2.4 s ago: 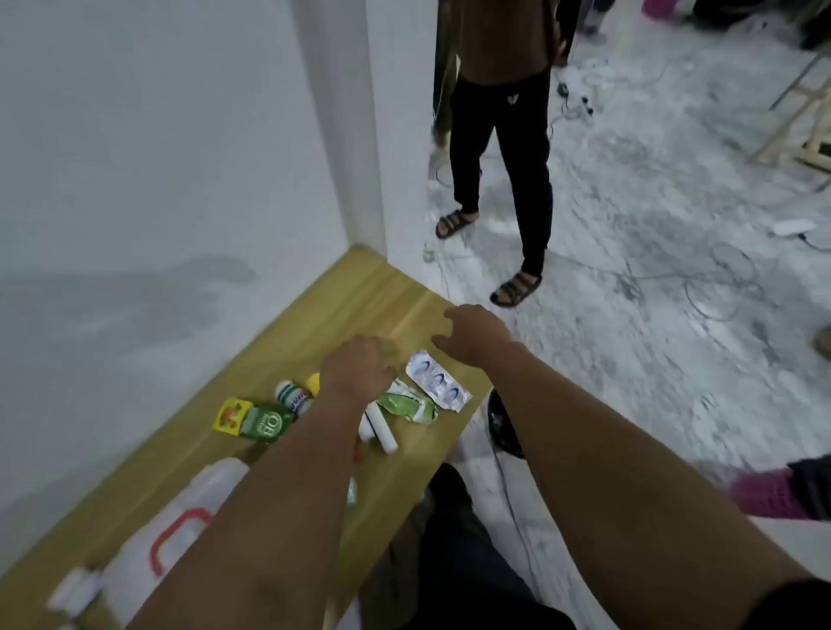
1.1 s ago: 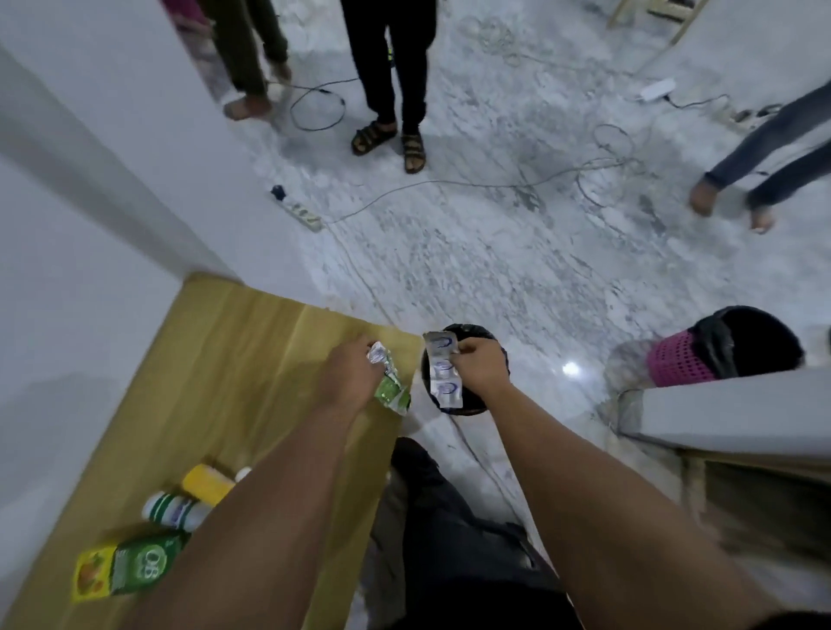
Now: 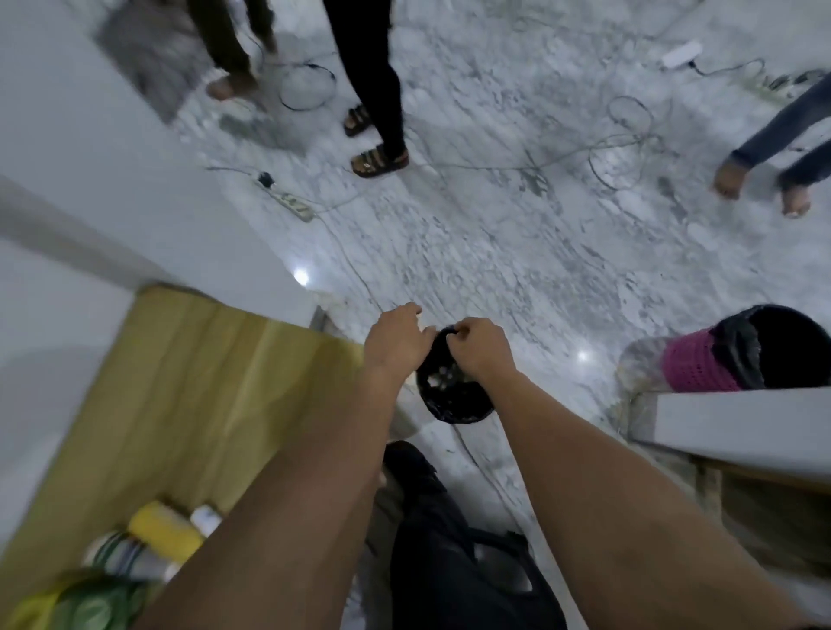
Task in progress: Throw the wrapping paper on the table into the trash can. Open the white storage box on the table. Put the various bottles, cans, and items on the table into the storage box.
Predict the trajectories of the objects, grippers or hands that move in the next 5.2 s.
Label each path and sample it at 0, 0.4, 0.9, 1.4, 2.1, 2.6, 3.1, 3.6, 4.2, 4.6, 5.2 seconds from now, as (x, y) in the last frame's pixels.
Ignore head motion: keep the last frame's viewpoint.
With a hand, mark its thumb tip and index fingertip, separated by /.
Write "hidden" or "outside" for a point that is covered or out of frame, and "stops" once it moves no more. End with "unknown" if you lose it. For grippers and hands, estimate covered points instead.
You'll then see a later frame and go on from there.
green and yellow carton: (78, 608) (78, 608) (78, 608) (78, 608) (78, 608) (78, 608) (78, 608) (78, 608) (78, 608) (95, 618) outside
left hand: (434, 325)/(417, 308) (93, 490)/(66, 454) outside outside outside outside outside outside outside outside outside
right hand: (454, 337)/(457, 336) (150, 460)/(178, 404) outside outside outside outside outside outside outside outside outside

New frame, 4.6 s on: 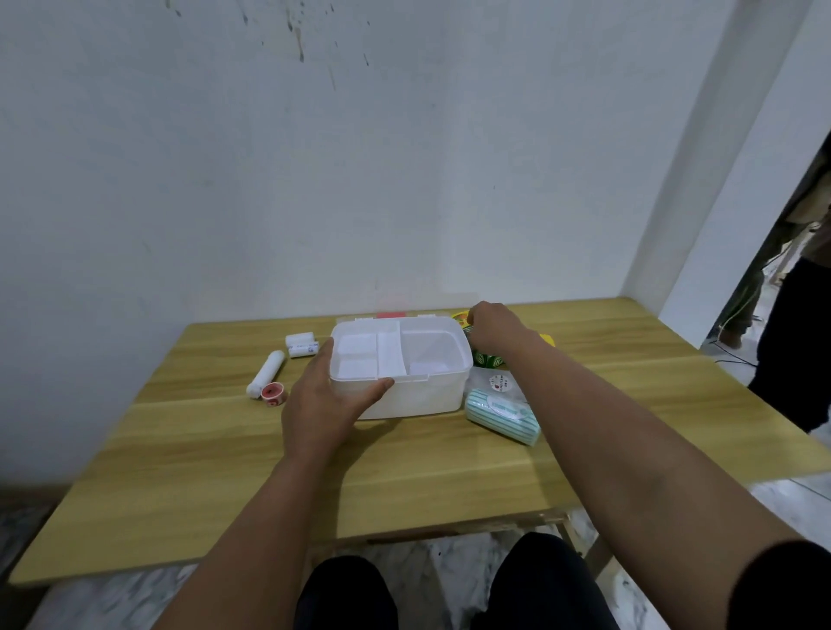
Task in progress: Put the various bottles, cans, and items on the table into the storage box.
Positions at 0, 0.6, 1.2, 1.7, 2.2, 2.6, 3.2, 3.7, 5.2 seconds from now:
green and yellow carton: (480, 342) (480, 316) (439, 318) (443, 338) (412, 359) (413, 361) (408, 356) (416, 362) (416, 362)
clear plastic packet with round label: (497, 383) (497, 383) (497, 383) (497, 383) (497, 383) (497, 383) (497, 383) (497, 383) (474, 307)
right hand: (472, 339)/(479, 338) (491, 317)/(490, 311) (456, 327)/(439, 298) (466, 342)/(441, 320) (433, 360)/(424, 364) (421, 371)/(416, 343) (415, 369)/(421, 359) (440, 320)/(439, 311) (487, 321)/(482, 288)

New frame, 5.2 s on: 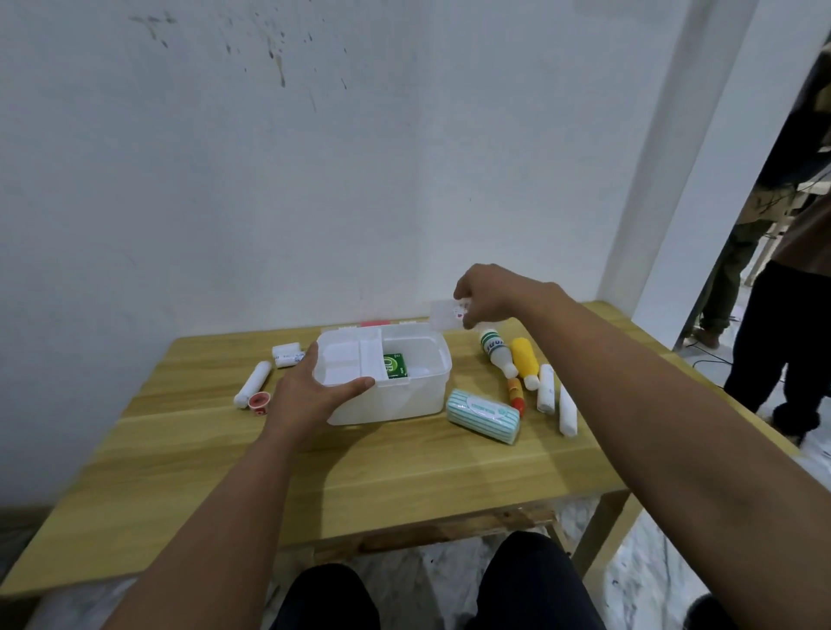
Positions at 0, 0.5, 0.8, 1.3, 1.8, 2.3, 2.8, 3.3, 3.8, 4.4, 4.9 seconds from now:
clear plastic packet with round label: (452, 313) (399, 356) (391, 362) (395, 363) (390, 358) (389, 364) hidden hidden hidden hidden hidden
teal striped pack: (483, 416) (483, 416) (483, 416) (483, 416) (483, 416) (483, 416) (486, 423) (498, 366) (426, 349) (413, 365) hidden
right hand: (465, 327)/(460, 296) (409, 369)/(402, 346) (393, 377)/(385, 354) (405, 375)/(410, 356) (393, 371)/(395, 355) (455, 315)/(443, 311) (471, 419)/(485, 399) (493, 377)/(491, 351) (425, 366)/(418, 337) (414, 378)/(405, 355) (405, 363)/(400, 365)

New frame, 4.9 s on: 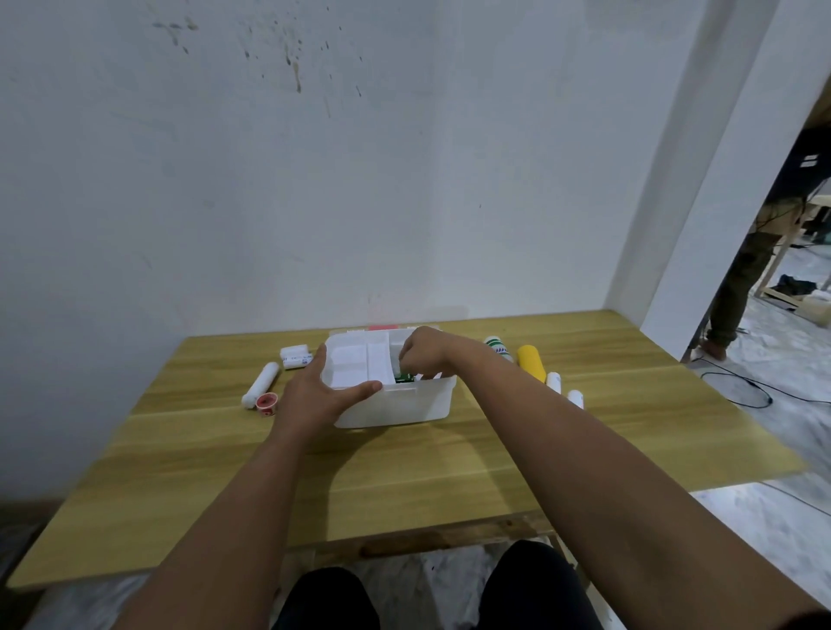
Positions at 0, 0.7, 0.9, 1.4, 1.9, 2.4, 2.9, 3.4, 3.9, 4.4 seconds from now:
white bottle with green label: (499, 348) (499, 348) (499, 348) (499, 348) (499, 348) (499, 348) (489, 345) (481, 307) (425, 327) (422, 354)
right hand: (413, 367)/(407, 370) (383, 357)/(393, 330) (377, 360)/(387, 333) (380, 355)/(388, 333) (437, 310)/(441, 302) (509, 353)/(508, 343) (501, 362)/(499, 358) (486, 283)/(491, 273) (422, 304)/(425, 291) (431, 335)/(422, 320)

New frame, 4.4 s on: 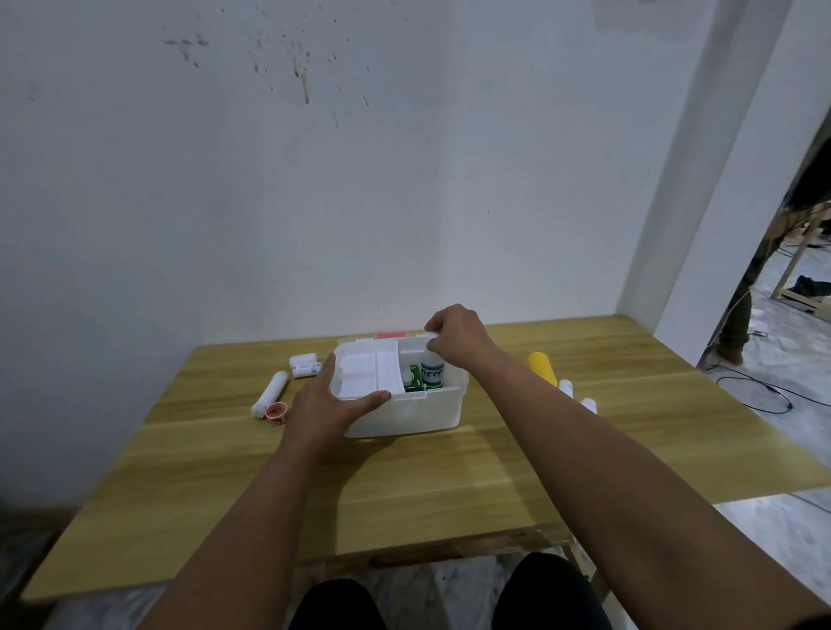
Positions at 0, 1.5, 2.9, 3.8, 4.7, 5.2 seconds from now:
yellow bottle with white cap: (541, 368) (513, 365) (440, 365) (446, 375) stops
small orange bottle with red cap: (541, 418) (541, 418) (541, 418) (541, 418) (445, 327) hidden
right hand: (440, 343)/(431, 328) (531, 379)/(529, 370) (433, 347)/(437, 331) (500, 401)/(509, 390) (443, 334)/(455, 318) (429, 379)/(422, 370)

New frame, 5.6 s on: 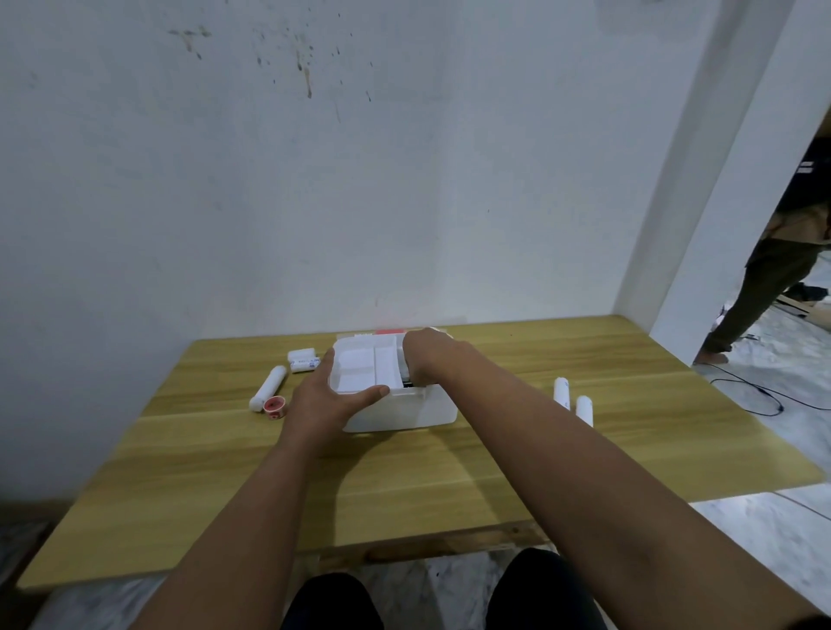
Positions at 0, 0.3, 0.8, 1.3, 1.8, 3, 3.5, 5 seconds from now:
pair of white gauze rolls: (573, 403) (573, 403) (573, 403) (558, 409) (501, 316) (455, 350) (452, 350) (451, 363)
right hand: (419, 370)/(419, 368) (429, 355)/(430, 351) (562, 377)/(566, 379) (534, 390)/(552, 395) (476, 313)/(486, 291) (427, 360)/(440, 334) (427, 353)/(447, 339) (431, 367)/(427, 367)

